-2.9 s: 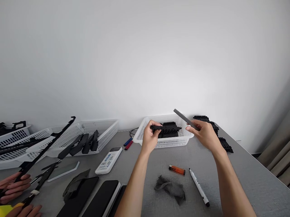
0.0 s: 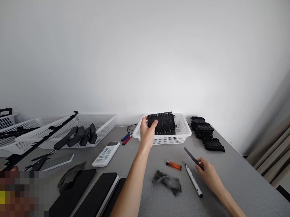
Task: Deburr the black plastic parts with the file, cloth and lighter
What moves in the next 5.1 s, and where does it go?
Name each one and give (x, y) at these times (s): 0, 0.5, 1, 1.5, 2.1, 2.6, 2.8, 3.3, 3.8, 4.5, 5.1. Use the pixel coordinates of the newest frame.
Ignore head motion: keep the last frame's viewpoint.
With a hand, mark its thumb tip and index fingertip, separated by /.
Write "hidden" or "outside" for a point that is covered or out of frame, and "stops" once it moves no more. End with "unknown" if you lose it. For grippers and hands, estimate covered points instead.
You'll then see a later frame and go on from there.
black ribbed plastic plate: (162, 124) (163, 124) (171, 129) (167, 127) (177, 128) (175, 126) (176, 125) (174, 123) (180, 124) (175, 124) (168, 121)
metal file with yellow and black handle: (203, 169) (205, 174) (205, 171) (206, 164) stops
left hand: (157, 120)/(152, 115) (159, 120)/(154, 115) (168, 123)/(166, 120) (165, 121)/(159, 119) (170, 126)/(166, 124) (168, 125)/(165, 122) (169, 125)/(165, 122) (164, 121)/(160, 120) (168, 121)/(166, 116) (171, 123)/(166, 116) (167, 120)/(171, 119)
right hand: (196, 164)/(196, 164) (196, 165)/(193, 164) (186, 152)/(186, 141) (177, 122)/(174, 122) (187, 119)/(184, 118) unknown

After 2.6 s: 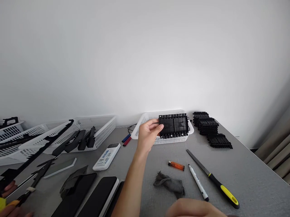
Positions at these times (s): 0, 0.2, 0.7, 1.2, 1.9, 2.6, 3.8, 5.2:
black ribbed plastic plate: (174, 125) (173, 125) (170, 123) (178, 122) (173, 123) (164, 121) (170, 129) (171, 118)
left hand: (165, 125)/(162, 121) (165, 124)/(162, 121) (159, 121)/(155, 120) (164, 121)/(162, 115) (167, 123)/(162, 115) (162, 120)/(168, 117) unknown

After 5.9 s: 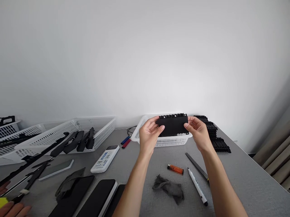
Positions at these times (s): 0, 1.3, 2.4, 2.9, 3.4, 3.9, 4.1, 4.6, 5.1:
black ribbed plastic plate: (173, 125) (174, 123) (173, 121) (174, 121) (173, 121) (173, 121) (170, 122) (160, 122) (158, 120)
gray cloth: (169, 187) (169, 187) (169, 187) (169, 187) (169, 187) (169, 187) (169, 187) (169, 187) (162, 184)
left hand: (166, 126)/(160, 117) (169, 128)/(160, 119) (169, 127)/(158, 119) (170, 127)/(159, 119) (168, 127)/(158, 119) (167, 127)/(158, 117) (163, 123)/(156, 113) (156, 121)/(156, 119) (153, 120)/(153, 115)

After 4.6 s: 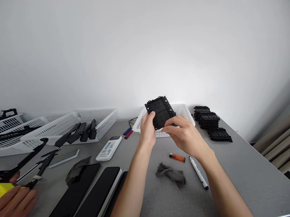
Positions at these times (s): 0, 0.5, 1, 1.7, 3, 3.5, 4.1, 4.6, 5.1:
black ribbed plastic plate: (160, 112) (159, 110) (170, 124) (172, 125) (157, 113) (165, 117) (155, 114) (166, 118) (160, 114)
gray cloth: (171, 175) (164, 170) (190, 116) (180, 111) (169, 117) (177, 105) (180, 119) (172, 111) (165, 124)
left hand: (156, 110)/(156, 109) (152, 110)/(153, 105) (166, 116)/(167, 114) (167, 113)/(154, 104) (159, 112)/(154, 107) (164, 114)/(161, 107) (155, 113)/(151, 108) (167, 117)/(166, 109) (160, 114)/(156, 108)
right hand: (170, 130)/(161, 134) (169, 177)/(163, 171) (188, 115)/(188, 113) (177, 114)/(176, 113) (180, 128)/(168, 115) (184, 115)/(177, 101) (189, 127)/(177, 120) (179, 120)/(174, 107) (169, 132)/(166, 121)

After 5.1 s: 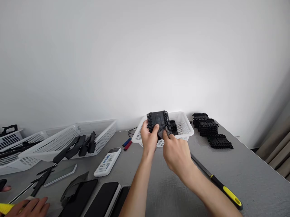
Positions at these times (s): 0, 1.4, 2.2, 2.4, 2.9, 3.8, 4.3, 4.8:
black ribbed plastic plate: (159, 124) (159, 125) (166, 129) (167, 132) (160, 127) (168, 135) (162, 128) (164, 131)
gray cloth: (164, 133) (175, 124) (179, 121) (172, 120) (164, 133) (174, 124) (164, 135) (175, 134)
left hand: (160, 124)/(156, 119) (159, 122)/(155, 116) (152, 120)/(165, 120) (157, 123)/(164, 120) (147, 119)/(162, 118) (161, 122)/(172, 121) (150, 118)/(162, 115) (153, 119)/(167, 117)
right hand: (169, 142)/(165, 130) (177, 125)/(173, 116) (180, 123)/(175, 112) (174, 130)/(168, 118) (170, 145)/(160, 130) (174, 132)/(169, 119) (168, 151)/(158, 136) (178, 132)/(168, 121)

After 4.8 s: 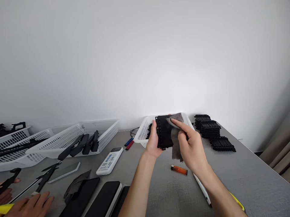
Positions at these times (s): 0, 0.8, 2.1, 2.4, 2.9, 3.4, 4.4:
black ribbed plastic plate: (166, 131) (162, 129) (172, 137) (165, 129) (166, 131) (163, 132) (150, 129)
gray cloth: (177, 134) (164, 140) (170, 122) (161, 141) (170, 121) (183, 122) (183, 161)
left hand: (156, 120)/(169, 118) (149, 119)/(164, 118) (167, 123)/(175, 126) (157, 120)/(166, 122) (160, 119)/(168, 121) (162, 121)/(161, 120) (149, 119)/(147, 119)
right hand: (180, 133)/(170, 122) (171, 144)/(161, 144) (177, 135)/(167, 120) (169, 153)/(158, 150) (173, 133)/(166, 119) (183, 124)/(177, 116) (177, 141)/(168, 142)

